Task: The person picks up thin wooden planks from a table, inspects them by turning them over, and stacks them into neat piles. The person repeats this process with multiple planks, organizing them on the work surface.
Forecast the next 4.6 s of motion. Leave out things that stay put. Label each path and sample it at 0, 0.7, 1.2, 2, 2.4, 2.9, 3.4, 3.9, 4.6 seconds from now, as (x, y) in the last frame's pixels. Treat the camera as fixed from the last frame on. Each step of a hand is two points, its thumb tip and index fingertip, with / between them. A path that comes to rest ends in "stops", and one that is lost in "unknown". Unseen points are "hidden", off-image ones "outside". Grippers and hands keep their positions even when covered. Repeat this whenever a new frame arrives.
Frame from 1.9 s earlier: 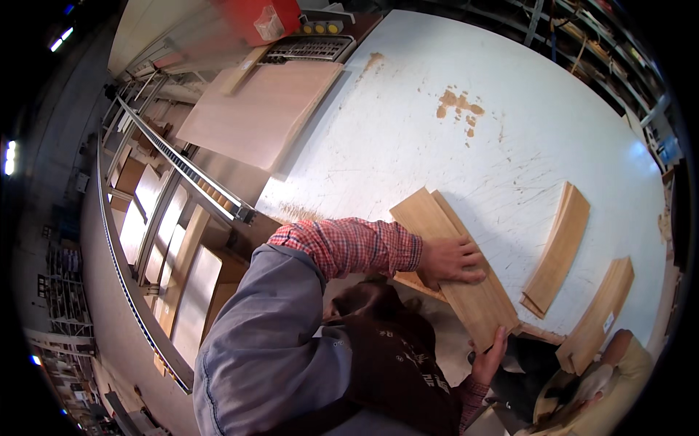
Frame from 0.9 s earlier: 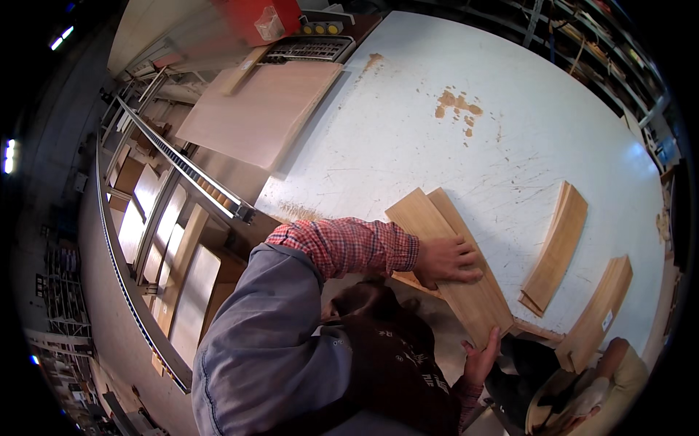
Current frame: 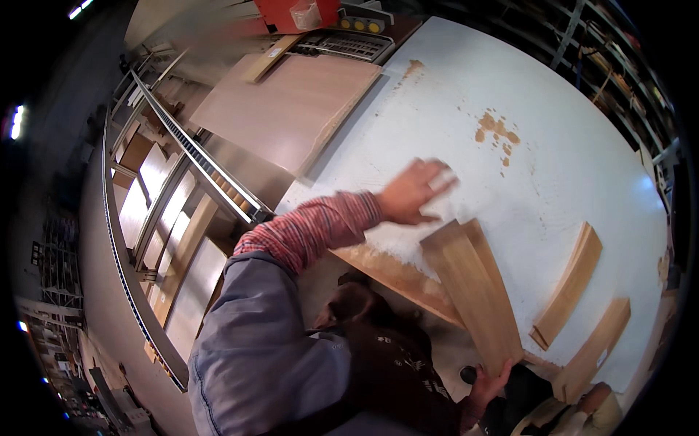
light wooden plank: (476, 294) (494, 283) stops
wooden plank with white label: (271, 59) (269, 53) (277, 57) (384, 153) (420, 209) (445, 237) (428, 245) (415, 249) (418, 255)
left hand: (433, 220)/(454, 181) (269, 82)/(254, 70) (268, 89)/(256, 74) (277, 193)/(281, 146) (296, 207)/(313, 162) (300, 237)/(328, 193) (280, 233)/(312, 243) (281, 225)/(310, 241) (284, 222)/(312, 240)
right hand: (507, 364)/(508, 355) (521, 388)/(518, 392) (423, 374)/(421, 388) (430, 191)/(427, 190) (455, 238)/(449, 243) (473, 241)/(481, 218) (493, 254)/(480, 245) (488, 257)/(473, 260) (494, 256)/(475, 255)

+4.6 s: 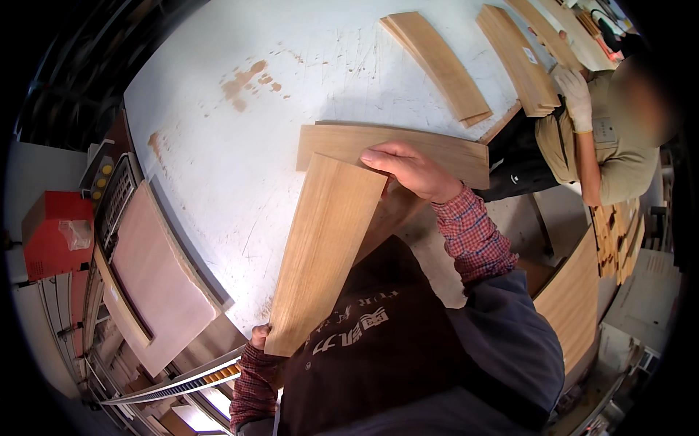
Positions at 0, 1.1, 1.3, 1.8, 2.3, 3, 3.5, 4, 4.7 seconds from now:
wooden plank with white label: (325, 249) (326, 227) (325, 228) (330, 230) (347, 230) (434, 90) (468, 69) (326, 160) (364, 193)
left hand: (264, 332)/(290, 308) (275, 331)/(235, 285) (267, 323)/(230, 282) (270, 318)/(237, 282) (265, 308)/(241, 271) (267, 256)/(240, 222) (221, 273)/(193, 268) (148, 312)/(133, 319) (143, 319)/(129, 322)
right hand: (364, 154)/(355, 172) (393, 156)/(377, 156) (395, 173)/(381, 169) (404, 186)/(388, 184) (408, 205)/(388, 198) (506, 167)/(491, 154) (510, 138)/(508, 128) (442, 218)/(427, 203) (447, 226)/(440, 225)

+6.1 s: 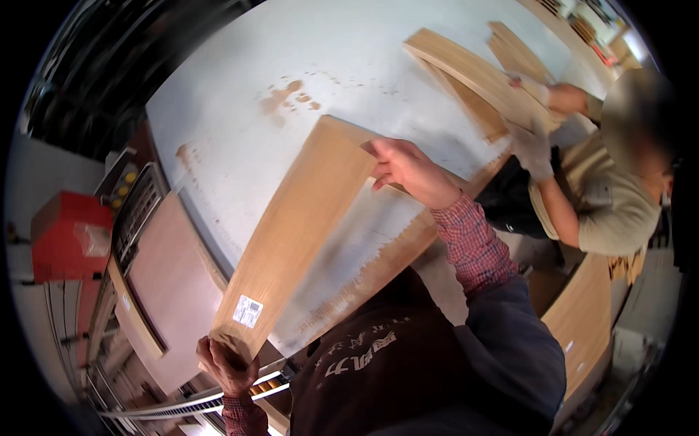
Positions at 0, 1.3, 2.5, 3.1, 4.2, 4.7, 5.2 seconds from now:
wooden plank with white label: (293, 234) (467, 204) (337, 202) (352, 174) (463, 125) stops
wooden plank with white label: (133, 307) (133, 307) (133, 307) (133, 307) (151, 288) (242, 272) (310, 251)
left hand: (253, 356)/(211, 338) (255, 186)/(230, 158) (303, 191)/(309, 184) (203, 246)/(184, 245) (186, 335)/(162, 336) (237, 362)/(194, 349) (243, 333)/(210, 308)
right hand: (375, 148)/(362, 155) (448, 270)/(451, 251) (420, 254)/(413, 229) (477, 207)/(470, 195) (409, 276)/(416, 287) (285, 177)/(281, 201) (372, 194)/(384, 208)

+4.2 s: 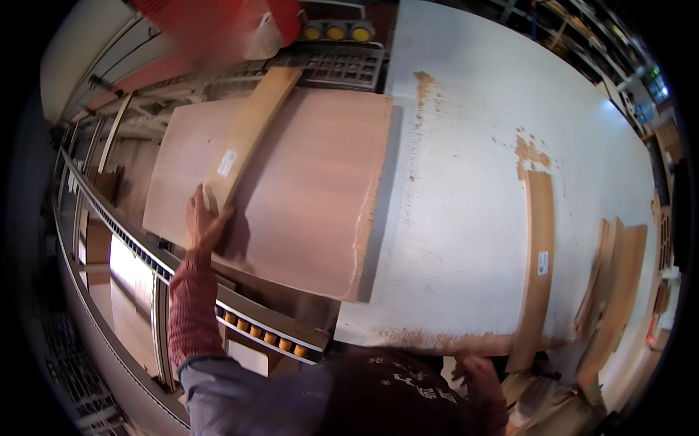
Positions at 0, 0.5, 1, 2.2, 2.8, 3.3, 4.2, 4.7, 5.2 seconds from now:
wooden plank with white label: (247, 136) (452, 292) (495, 321) (548, 386) (508, 358) (508, 359) (545, 394) (539, 388) (545, 391)
left hand: (229, 209)/(200, 184) (279, 305)/(265, 271) (319, 290)/(345, 261) unknown
right hand: (465, 360)/(456, 369) (531, 254)/(508, 261) (539, 316)/(530, 326) (578, 346)/(579, 331) (583, 351)/(572, 344) (582, 349)/(571, 342) (573, 356)/(571, 341) (578, 349)/(571, 337) (574, 353)/(570, 337)

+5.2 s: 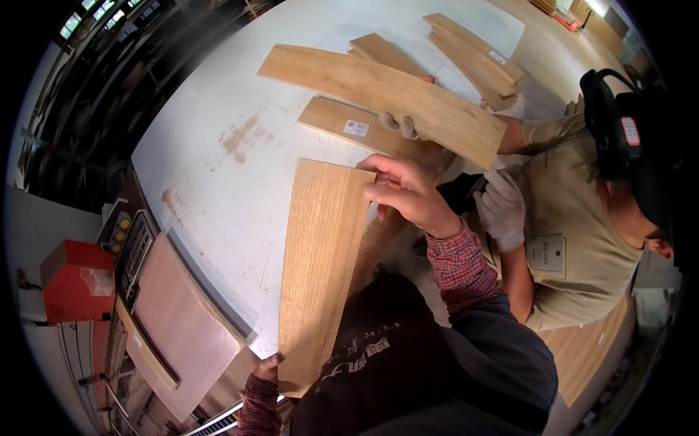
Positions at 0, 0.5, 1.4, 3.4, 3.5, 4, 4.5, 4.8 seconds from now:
wooden plank with white label: (320, 272) (323, 271) (308, 330) (323, 219) stops
wooden plank with white label: (146, 347) (146, 347) (146, 347) (249, 287) (257, 285) (289, 303) (273, 358) (315, 353)
right hand: (363, 184)/(351, 180) (363, 187)/(357, 189) (488, 235)/(464, 232) (258, 250)/(251, 253) (254, 248)/(243, 254) (275, 286)/(266, 293) (266, 285)/(265, 255) (262, 266)/(260, 277)

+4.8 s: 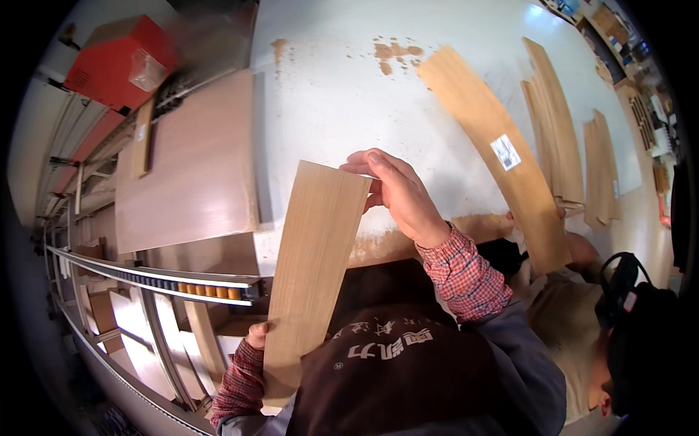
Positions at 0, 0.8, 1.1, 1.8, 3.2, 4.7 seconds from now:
wooden plank with white label: (313, 272) (330, 270) (329, 270) (338, 256) (402, 176) (440, 106)
wooden plank with white label: hidden (94, 177) (94, 177) (94, 177) (94, 177) (139, 135)
left hand: (263, 326)/(302, 309) (281, 307)/(315, 305) (282, 303)/(315, 303) (279, 298)/(311, 301) (387, 200)/(427, 171) (148, 147)/(142, 158)
right hand: (373, 154)/(349, 164) (385, 199)/(379, 195) (388, 193)/(384, 193) (395, 188)/(394, 192) (480, 272)/(469, 263) (246, 120)/(254, 112)

